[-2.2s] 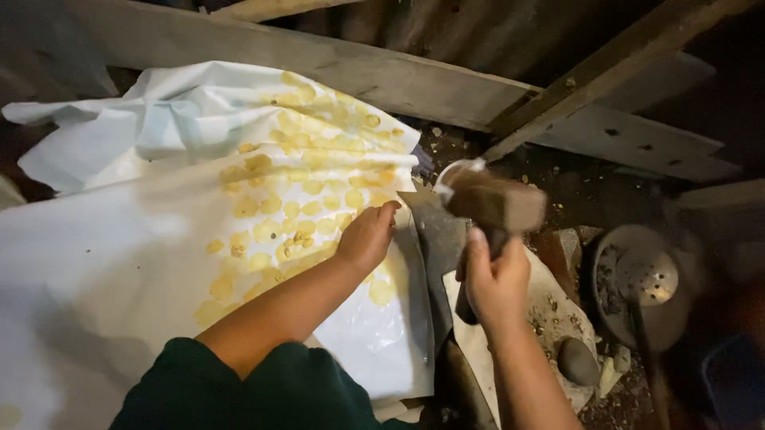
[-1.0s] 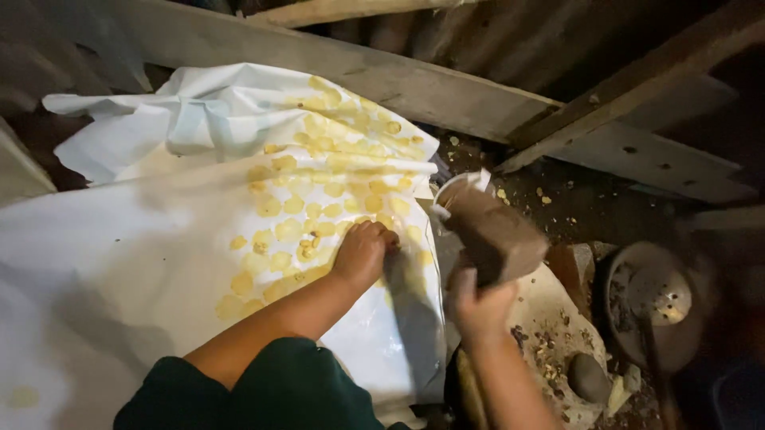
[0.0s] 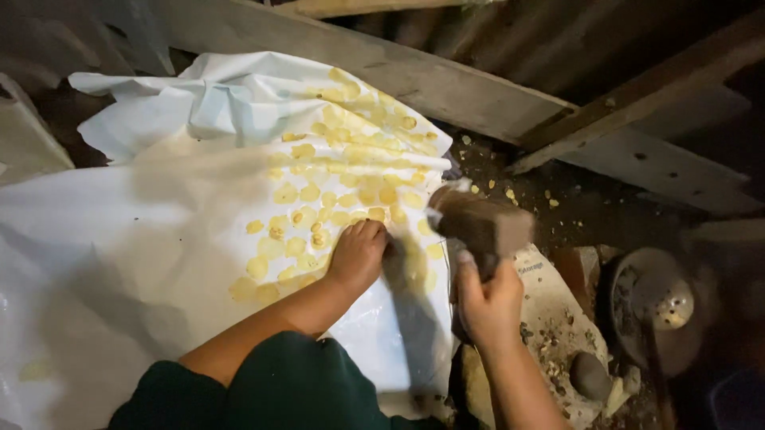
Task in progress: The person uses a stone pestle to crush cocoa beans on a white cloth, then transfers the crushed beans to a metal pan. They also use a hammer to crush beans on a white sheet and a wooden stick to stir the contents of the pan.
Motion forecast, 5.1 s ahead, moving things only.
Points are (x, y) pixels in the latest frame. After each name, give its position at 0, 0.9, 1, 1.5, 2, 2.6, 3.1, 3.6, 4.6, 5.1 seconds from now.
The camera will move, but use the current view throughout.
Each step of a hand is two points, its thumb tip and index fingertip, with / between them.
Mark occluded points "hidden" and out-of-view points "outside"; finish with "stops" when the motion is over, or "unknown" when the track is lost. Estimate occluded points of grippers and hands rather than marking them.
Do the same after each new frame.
short-handled hammer: (480, 232) (417, 253) (426, 237) (389, 264) (391, 248) (420, 305) (503, 269) (412, 240) (385, 258) (381, 258)
left hand: (385, 246)/(384, 243) (347, 249)/(355, 238) (364, 257)/(372, 240) (340, 252)/(337, 218) (351, 251)/(347, 215) (320, 221)/(322, 221) (384, 262)/(383, 255) (319, 220)/(320, 211) (315, 226)/(313, 213) (310, 249)/(319, 239)
right hand: (456, 261)/(460, 264) (402, 263)/(422, 267) (412, 256)/(430, 265) (379, 285)/(399, 276) (384, 271)/(405, 264) (409, 324)/(427, 315) (462, 298)/(461, 290) (406, 269)/(426, 266) (376, 281)/(398, 274) (375, 286)/(395, 279)

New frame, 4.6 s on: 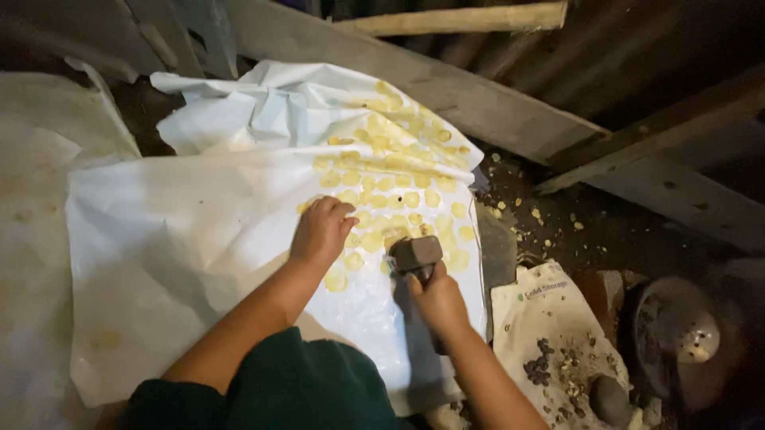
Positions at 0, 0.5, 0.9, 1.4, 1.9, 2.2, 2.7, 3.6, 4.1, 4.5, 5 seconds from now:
short-handled hammer: (418, 257) (415, 256) (445, 282) (388, 246) (368, 259) (371, 276) (418, 286) (425, 289) stops
white plastic sheet with yellow discs: (285, 215) (285, 215) (285, 215) (277, 216) (267, 210) (263, 207) (324, 201) (346, 194) (381, 217) stops
left hand: (354, 222)/(354, 209) (350, 242)/(359, 233) (362, 265)/(375, 248) (327, 191)/(319, 161) (331, 170)/(326, 148) (330, 155)/(326, 151) (352, 121)/(344, 95) (434, 274)/(460, 230) (539, 386)/(570, 365) (561, 381)/(562, 376) (553, 370)/(560, 357)
right hand: (409, 277)/(430, 274) (409, 282)/(427, 278) (435, 303)/(417, 287) (385, 277)/(404, 276) (369, 289)/(390, 280) (370, 306)/(389, 296) (412, 309)/(430, 293) (546, 371)/(552, 364) (581, 400)/(579, 382) (601, 411)/(616, 388) (600, 412)/(611, 388)

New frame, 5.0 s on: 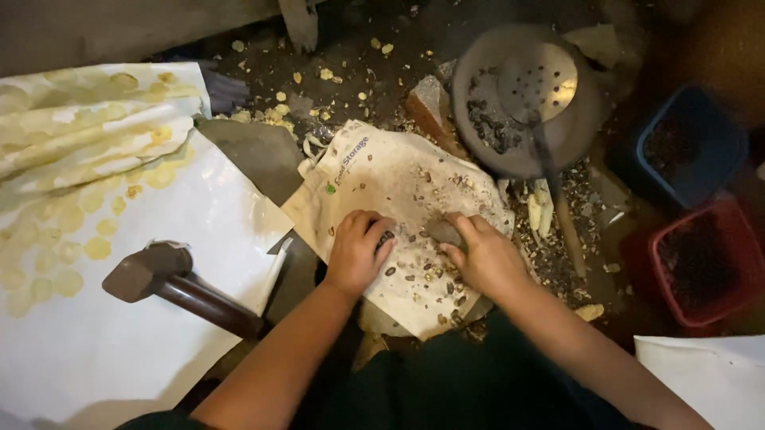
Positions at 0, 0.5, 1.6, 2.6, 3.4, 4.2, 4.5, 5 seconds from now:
round grey stone pestle: (446, 232) (436, 227) (424, 229) (427, 215) (426, 224) (414, 220) (444, 219) (439, 212)
left hand: (392, 240)/(392, 223) (391, 228)/(391, 221) (405, 228)/(402, 219) (403, 228)/(400, 216) (401, 223)/(399, 217) (391, 227)/(390, 219) (393, 230)/(388, 213) (407, 226)/(403, 217)
right hand: (446, 251)/(448, 219) (428, 246)/(440, 220) (426, 251)/(423, 221) (427, 237)/(428, 207) (426, 247)/(430, 219) (420, 243)/(408, 215) (440, 237)/(445, 209) (438, 234)/(441, 204)

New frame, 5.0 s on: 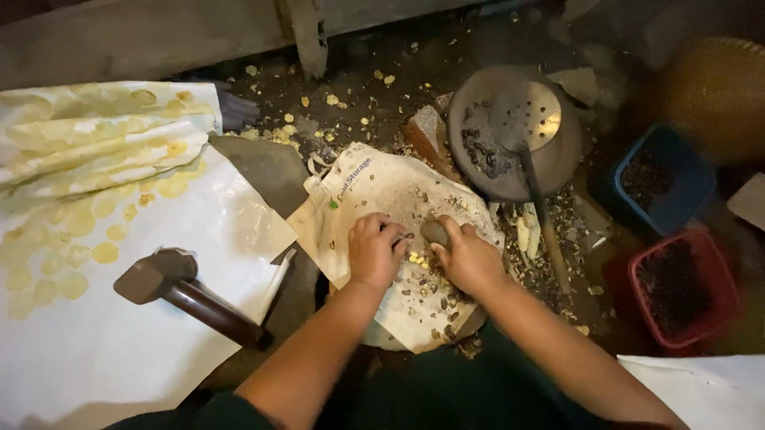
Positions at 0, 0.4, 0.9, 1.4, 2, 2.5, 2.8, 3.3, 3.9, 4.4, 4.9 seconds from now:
round grey stone pestle: (436, 233) (415, 227) (418, 227) (412, 229) (407, 220) (409, 218) (415, 229) (413, 223) (403, 231) (419, 227) (417, 213)
left hand: (405, 245)/(402, 237) (388, 248)/(390, 234) (396, 245)/(390, 232) (382, 247)/(382, 236) (391, 242)/(381, 224) (377, 240)/(381, 231) (395, 242)/(391, 232) (376, 240)/(381, 227) (381, 238)/(386, 231) (377, 242)/(382, 231) (393, 240)/(381, 221)
right hand: (435, 253)/(438, 225) (416, 248)/(420, 221) (418, 251)/(425, 225) (413, 252)/(417, 229) (411, 244)/(416, 213) (408, 239)/(416, 215) (418, 254)/(420, 225) (411, 241)/(419, 218) (411, 249)/(409, 219) (420, 245)/(425, 219) (417, 231)/(423, 203)

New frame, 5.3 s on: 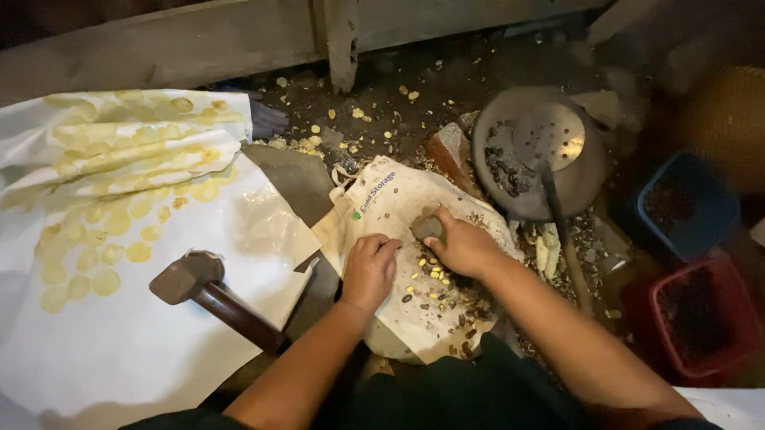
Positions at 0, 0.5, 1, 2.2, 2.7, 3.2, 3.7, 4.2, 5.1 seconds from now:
round grey stone pestle: (427, 227) (426, 236) (420, 233) (441, 226) (453, 222) (435, 222) (445, 225) (425, 237) (482, 235)
left hand: (392, 257)/(398, 245) (406, 252)/(402, 242) (388, 247)/(388, 239) (408, 307)/(413, 295) (412, 241)/(412, 210) (407, 272)/(399, 236) (400, 286)/(397, 247) (403, 295)/(394, 254) (421, 307)/(422, 300)
right hand: (426, 249)/(431, 224) (428, 256)/(434, 229) (418, 255)/(427, 232) (443, 244)/(451, 229) (449, 245)/(464, 223) (432, 236)/(443, 213) (440, 239)/(455, 222) (424, 254)/(436, 240) (437, 286)/(434, 282)

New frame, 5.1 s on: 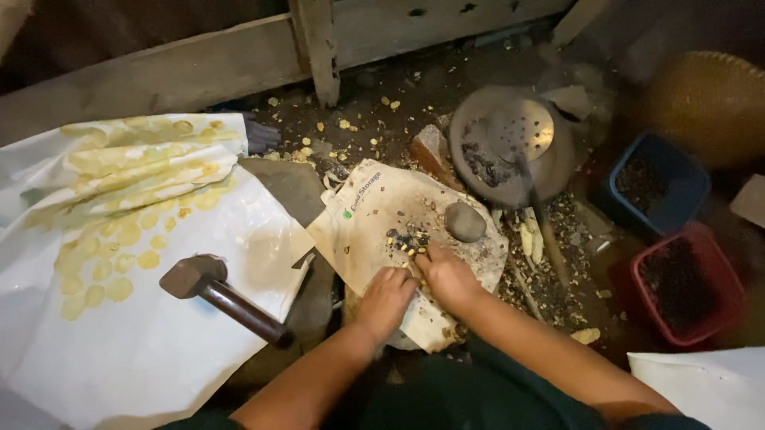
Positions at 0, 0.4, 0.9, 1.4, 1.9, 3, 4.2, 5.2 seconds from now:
handful of yellow bean kernels: (410, 250) (410, 250) (410, 250) (410, 250) (410, 250) (382, 273) (366, 251) (306, 225)
left hand: (414, 294)/(415, 287) (397, 272)/(408, 269) (392, 252)/(396, 245) (392, 243)/(394, 242) (392, 248)/(392, 243) (392, 258)/(392, 274) (361, 234)/(373, 239) (329, 191)/(346, 194)
right hand: (427, 274)/(425, 270) (437, 267)/(437, 256) (425, 282)/(421, 268) (424, 260)/(419, 249) (441, 269)/(444, 265) (422, 287)/(421, 281) (415, 257)/(413, 251) (404, 233)/(402, 216)

